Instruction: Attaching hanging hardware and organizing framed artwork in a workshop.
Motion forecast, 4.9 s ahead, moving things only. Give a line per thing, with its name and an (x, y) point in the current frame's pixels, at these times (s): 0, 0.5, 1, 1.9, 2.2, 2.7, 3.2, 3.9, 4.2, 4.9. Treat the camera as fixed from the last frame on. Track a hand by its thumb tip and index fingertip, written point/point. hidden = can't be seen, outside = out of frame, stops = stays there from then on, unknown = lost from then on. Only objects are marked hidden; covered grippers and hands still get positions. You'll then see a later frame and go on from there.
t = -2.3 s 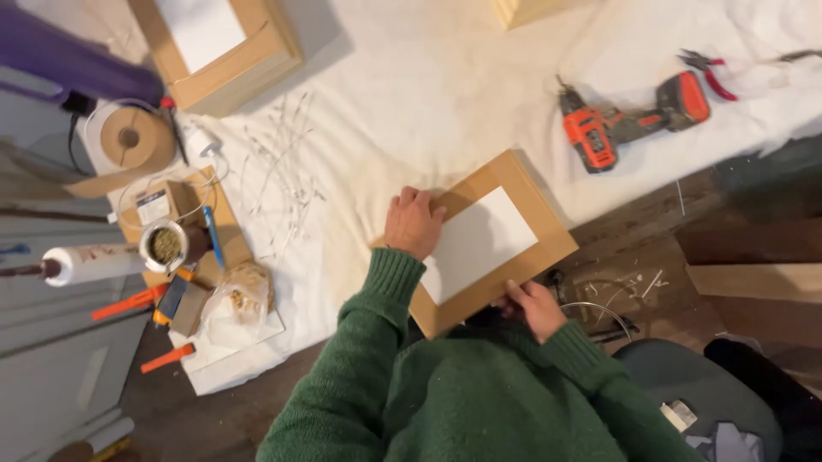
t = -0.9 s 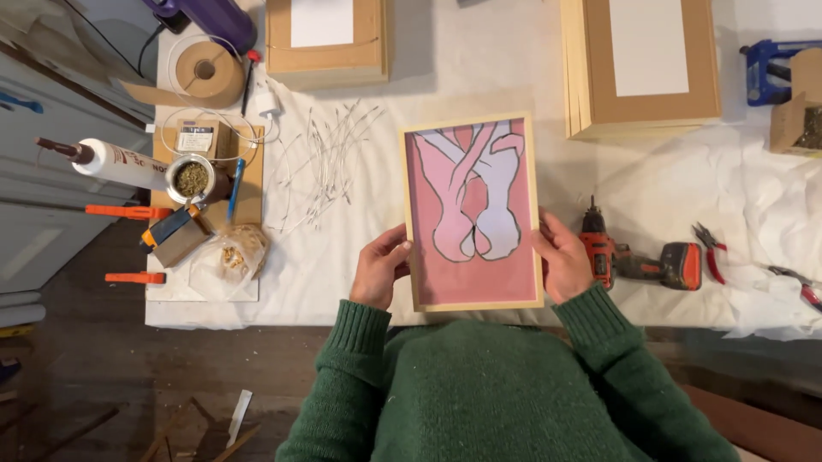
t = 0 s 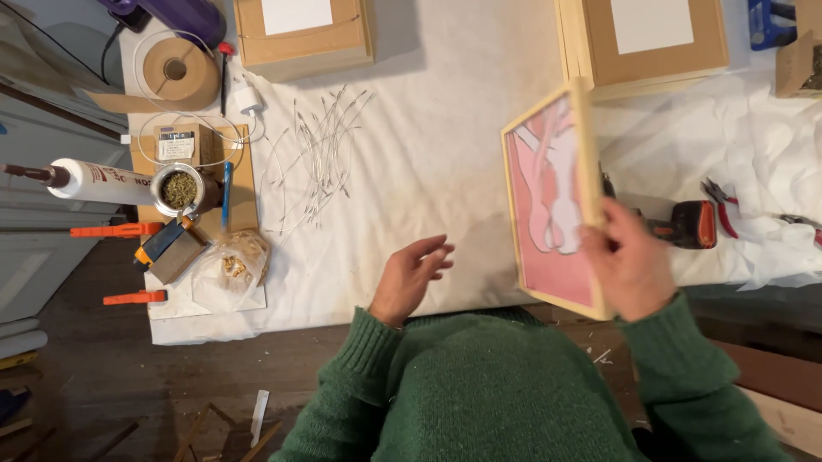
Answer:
wooden picture frame with pink artwork and brown backing: (555, 201) (457, 219) stops
orange and black cordless drill: (655, 227) (655, 227) (655, 227) (655, 227) (655, 227) (649, 228) (659, 248) (638, 290) (628, 288) (588, 303)
thin metal hanging wire: hidden hidden hidden hidden (444, 255) (444, 262) (419, 267) stops
left hand: (438, 252)/(442, 238) (405, 240)/(407, 234) (326, 235)/(312, 238) (313, 228)/(320, 220) (388, 259)/(396, 252) (406, 255)/(406, 247) (541, 240)/(539, 232) (563, 259)/(563, 264) (534, 256)/(539, 261) (495, 254)/(501, 251)
right hand: (586, 230)/(605, 203) (520, 278)/(526, 256) (529, 270)/(529, 260) (531, 264)/(530, 260) (538, 273)/(534, 267) (653, 252)/(653, 212) (623, 289)/(628, 241) (607, 302)/(600, 274) (601, 300)/(589, 283) (562, 324)/(557, 300)

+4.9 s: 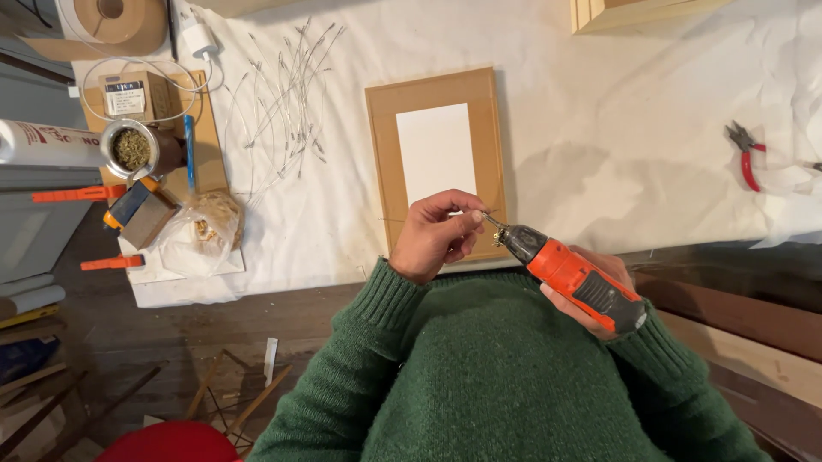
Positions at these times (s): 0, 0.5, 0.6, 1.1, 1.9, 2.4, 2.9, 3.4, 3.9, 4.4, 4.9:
orange and black cordless drill: (569, 276) (548, 291) (540, 292) (518, 290) (504, 283) (522, 279) (510, 272) (520, 269) (496, 282) (443, 306) (437, 308)
thin metal hanging wire: (398, 221) (398, 221) (398, 221) (463, 222) (474, 241) (440, 221) (430, 215) (439, 217) (455, 211) (480, 231) (477, 229)
left hand: (476, 215)/(482, 211) (451, 234)/(455, 233) (443, 246)/(448, 241) (380, 226)/(380, 220) (383, 243)/(383, 238) (365, 211)/(364, 202) (366, 211)/(351, 190) (366, 218)/(367, 202) (374, 234)/(377, 226) (391, 251)/(378, 250) (386, 246)/(377, 249)
right hand: (547, 290)/(543, 263) (536, 304)/(532, 269) (532, 298)/(516, 264) (509, 307)/(496, 271) (484, 302)/(477, 274) (480, 293)/(473, 263) (470, 285)/(460, 256) (478, 285)/(467, 254) (474, 300)/(466, 278) (438, 322)/(431, 277) (432, 319)/(430, 277)

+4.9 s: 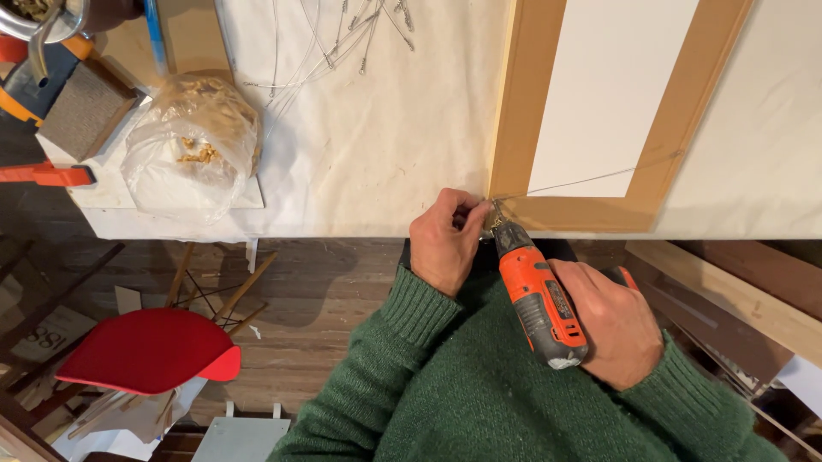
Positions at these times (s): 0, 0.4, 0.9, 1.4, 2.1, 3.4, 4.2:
orange and black cordless drill: (538, 290) (537, 286) (538, 278) (539, 279) (540, 281) (538, 276) (547, 265)
thin metal hanging wire: (588, 180) (591, 181) (594, 182) (605, 154) (585, 105) (620, 180) (588, 200)
left hand: (487, 205)/(471, 205) (488, 203)/(472, 205) (491, 205)/(477, 194) (492, 204)/(484, 186) (505, 196)/(485, 182) (493, 199)/(493, 183) (498, 204)/(498, 186)
right hand: (547, 317)/(552, 263) (552, 314)/(553, 260) (541, 308)/(549, 267) (541, 303)/(551, 270) (542, 307)/(555, 266) (543, 303)/(560, 274) (565, 305)/(561, 248)

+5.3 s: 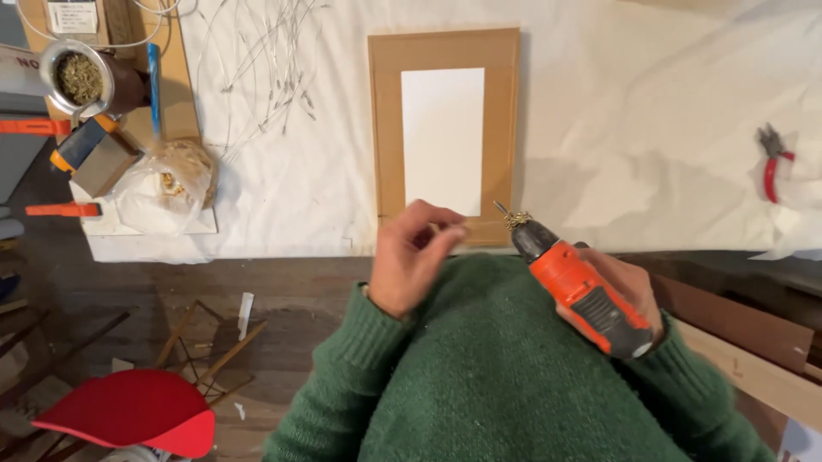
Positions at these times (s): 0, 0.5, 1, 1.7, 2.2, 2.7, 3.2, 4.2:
orange and black cordless drill: (577, 282) (573, 293) (577, 302) (596, 309) (651, 313) (671, 308) (662, 307) (612, 303)
left hand: (461, 231)/(459, 224) (507, 234)/(509, 229) (465, 202)/(466, 196) (531, 208)/(532, 199) (544, 190)/(549, 185) (584, 210)/(598, 198) (582, 217)/(585, 216) (542, 215)/(547, 210)
right hand: (559, 305)/(558, 264) (574, 294)/(578, 260) (574, 304)/(575, 265) (592, 311)/(594, 280) (640, 329)/(656, 289) (668, 317)/(671, 286) (642, 329)/(646, 294) (597, 323)/(605, 287)

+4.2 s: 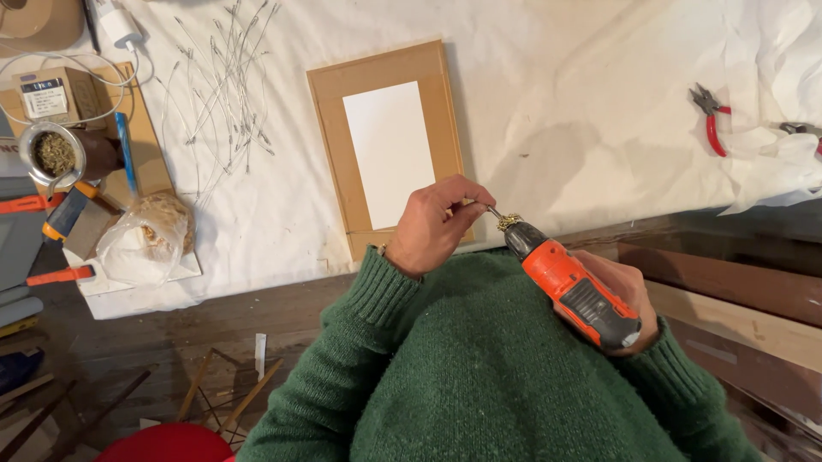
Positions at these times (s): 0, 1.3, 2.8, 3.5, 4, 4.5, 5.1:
orange and black cordless drill: (566, 280) (511, 296) (498, 283) stops
left hand: (482, 206)/(486, 202) (460, 215)/(458, 213) (459, 220)/(457, 210) (461, 219)/(458, 208) (460, 210)/(456, 207) (455, 207)/(453, 202) (453, 209)/(454, 202)
right hand: (556, 301)/(557, 265) (515, 315)/(519, 277) (503, 301)/(506, 265) (500, 303)/(504, 264) (499, 303)/(504, 269) (499, 305)/(506, 281) (497, 301)/(502, 276)

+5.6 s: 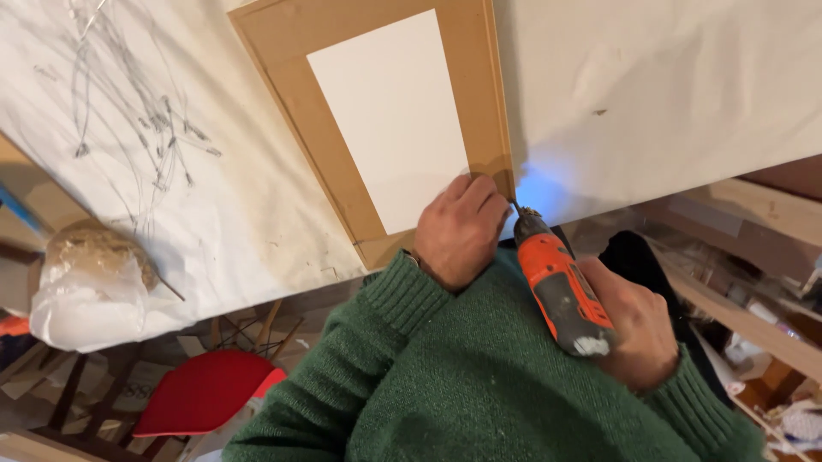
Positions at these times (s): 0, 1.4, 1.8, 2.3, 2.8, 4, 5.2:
wooden picture frame with pink artwork and brown backing: (392, 123) (392, 123) (392, 123) (392, 123) (392, 123) (411, 126) (322, 249)
orange and black cordless drill: (555, 278) (717, 151) stops
thin metal hanging wire: (402, 232) (443, 223) (442, 225) (423, 242) (437, 220) (436, 227) hidden
left hand: (505, 213)/(501, 211) (384, 277)/(373, 245) (380, 283)/(356, 239) (380, 282)/(355, 237) (380, 284)/(368, 253) (368, 253)/(362, 237) (296, 313)/(281, 254)
right hand: (569, 309)/(570, 274) (577, 244)/(558, 209) (516, 228)/(514, 202) (386, 260)/(385, 241) (487, 216)/(487, 204) (508, 212)/(513, 194) (446, 378)/(421, 341)

